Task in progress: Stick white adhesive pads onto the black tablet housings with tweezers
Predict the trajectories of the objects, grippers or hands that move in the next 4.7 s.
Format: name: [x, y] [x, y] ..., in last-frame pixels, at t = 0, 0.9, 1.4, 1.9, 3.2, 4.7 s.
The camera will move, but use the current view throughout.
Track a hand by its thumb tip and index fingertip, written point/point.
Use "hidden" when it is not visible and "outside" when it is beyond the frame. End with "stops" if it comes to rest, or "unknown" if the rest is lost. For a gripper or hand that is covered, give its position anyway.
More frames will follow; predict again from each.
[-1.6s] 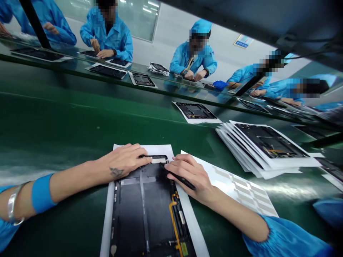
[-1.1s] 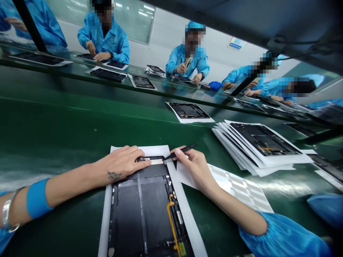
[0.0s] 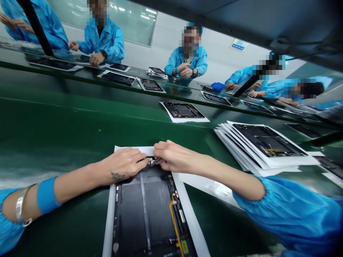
black tweezers: [156, 161] [163, 167] [197, 169] [195, 175] [285, 177] [279, 156]
black tablet housing on white sheet: [150, 211] [150, 211] [146, 184] [112, 97] [56, 94] [56, 94]
black tablet housing on white sheet: [183, 111] [183, 111] [183, 111] [183, 111] [150, 194] [150, 207]
white sheet of adhesive pads: [220, 188] [220, 188] [220, 188] [220, 188] [220, 188] [233, 191]
left hand: [142, 162]/[148, 162] [138, 159]/[145, 162] [128, 125]/[124, 129] [116, 95]/[120, 88] [179, 250]/[179, 243] [206, 179]/[219, 172]
right hand: [162, 160]/[161, 164] [159, 164]/[148, 163] [194, 163]/[185, 163] [194, 166]/[184, 165] [266, 174]/[250, 170] [279, 156]/[258, 160]

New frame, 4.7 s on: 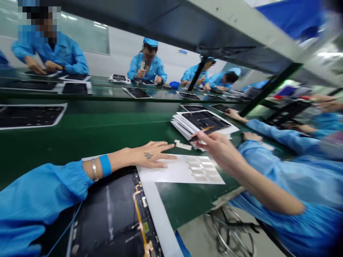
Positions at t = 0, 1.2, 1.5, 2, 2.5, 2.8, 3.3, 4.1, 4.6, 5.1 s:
black tweezers: [200, 133] [128, 142] [127, 142] [127, 142] [129, 142] [130, 146] [124, 159] [139, 170] [139, 169] [143, 146]
white sheet of adhesive pads: [181, 169] [155, 167] stops
white adhesive pad: [183, 146] [128, 162] stops
left hand: [165, 166]/[175, 158] [103, 167]/[111, 168] [103, 168]/[111, 168] [101, 168]/[111, 168] [101, 169]/[115, 165] [103, 169]/[115, 165] [103, 168]/[114, 165] [108, 167]/[118, 165] stops
right hand: [198, 133]/[193, 139] [119, 142]/[126, 151] [117, 142]/[126, 151] [117, 142]/[126, 151] [119, 144]/[127, 152] [121, 146]/[124, 152] [115, 161]/[114, 164] [130, 171]/[122, 168] [131, 169]/[125, 168] [136, 146]/[138, 155]

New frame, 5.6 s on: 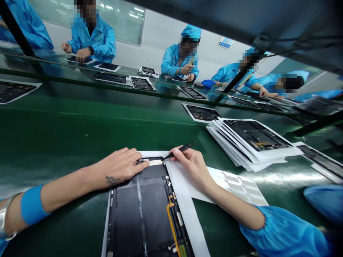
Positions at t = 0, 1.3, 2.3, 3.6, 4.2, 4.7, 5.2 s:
black tweezers: [179, 151] [144, 164] [168, 166] [191, 173] [190, 176] [284, 160] [308, 197]
black tablet housing on white sheet: [146, 211] [146, 211] [146, 211] [117, 96] stops
black tablet housing on white sheet: [203, 114] [203, 114] [203, 114] [203, 114] [197, 105] [177, 136] [141, 192]
left hand: [137, 164]/[148, 163] [133, 168]/[142, 164] [132, 170]/[142, 166] [116, 92]/[119, 86] [163, 113]/[164, 111] unknown
right hand: [172, 149]/[170, 159] [150, 161]/[148, 165] [165, 164]/[157, 166] [195, 169]/[181, 164] [194, 173]/[181, 165] [293, 146]/[249, 143] [306, 195]/[280, 189]

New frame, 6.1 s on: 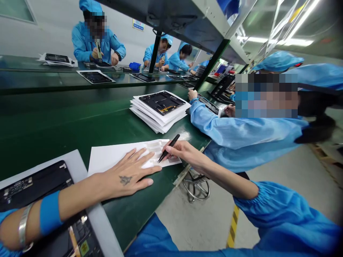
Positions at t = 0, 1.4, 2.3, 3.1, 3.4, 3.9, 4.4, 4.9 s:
black tweezers: [169, 148] [47, 153] [50, 153] [47, 155] [48, 155] [47, 154] [51, 153] [39, 170]
white sheet of adhesive pads: [137, 157] [113, 167] stops
left hand: [151, 182]/[160, 169] [11, 204]/[39, 190] [18, 203]/[42, 189] [20, 203]/[41, 190] [17, 203]/[41, 191] [15, 203]/[47, 186] [12, 205]/[45, 188] [12, 205]/[44, 187]
right hand: [164, 147]/[164, 155] [21, 158]/[50, 163] [29, 158]/[57, 164] [24, 159]/[57, 164] [25, 159]/[57, 164] [24, 160]/[58, 165] [29, 160]/[57, 165] [16, 179]/[37, 181]

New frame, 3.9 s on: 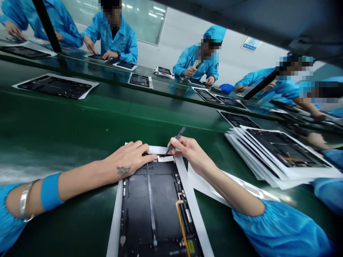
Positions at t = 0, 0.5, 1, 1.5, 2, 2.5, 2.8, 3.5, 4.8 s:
black tweezers: [176, 140] [176, 140] [173, 149] [171, 159] [184, 147] [189, 148] [189, 148] [187, 148] [151, 160]
right hand: [169, 137]/[172, 149] [168, 138]/[170, 149] [167, 148]/[163, 154] [164, 160]/[159, 161] [177, 147]/[172, 152] [184, 143]/[180, 151] [183, 144]/[179, 152] [184, 144]/[180, 153] [160, 157]/[155, 160]

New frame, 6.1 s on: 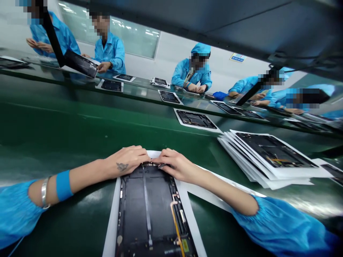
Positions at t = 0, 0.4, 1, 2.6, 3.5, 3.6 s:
black tweezers: [161, 166] [186, 165] [203, 187] [314, 211] [287, 204] [285, 203]
black tablet housing on white sheet: [152, 211] [150, 204] hidden [133, 109] hidden hidden
black tablet housing on white sheet: [196, 120] [196, 120] [196, 120] hidden [152, 185] [152, 185]
left hand: [142, 160]/[148, 163] [141, 155]/[139, 161] unknown
right hand: [161, 165]/[151, 164] [185, 165]/[176, 165] [206, 185]/[191, 178] [308, 207]/[283, 199] [280, 197]/[269, 204] [281, 198]/[268, 203]

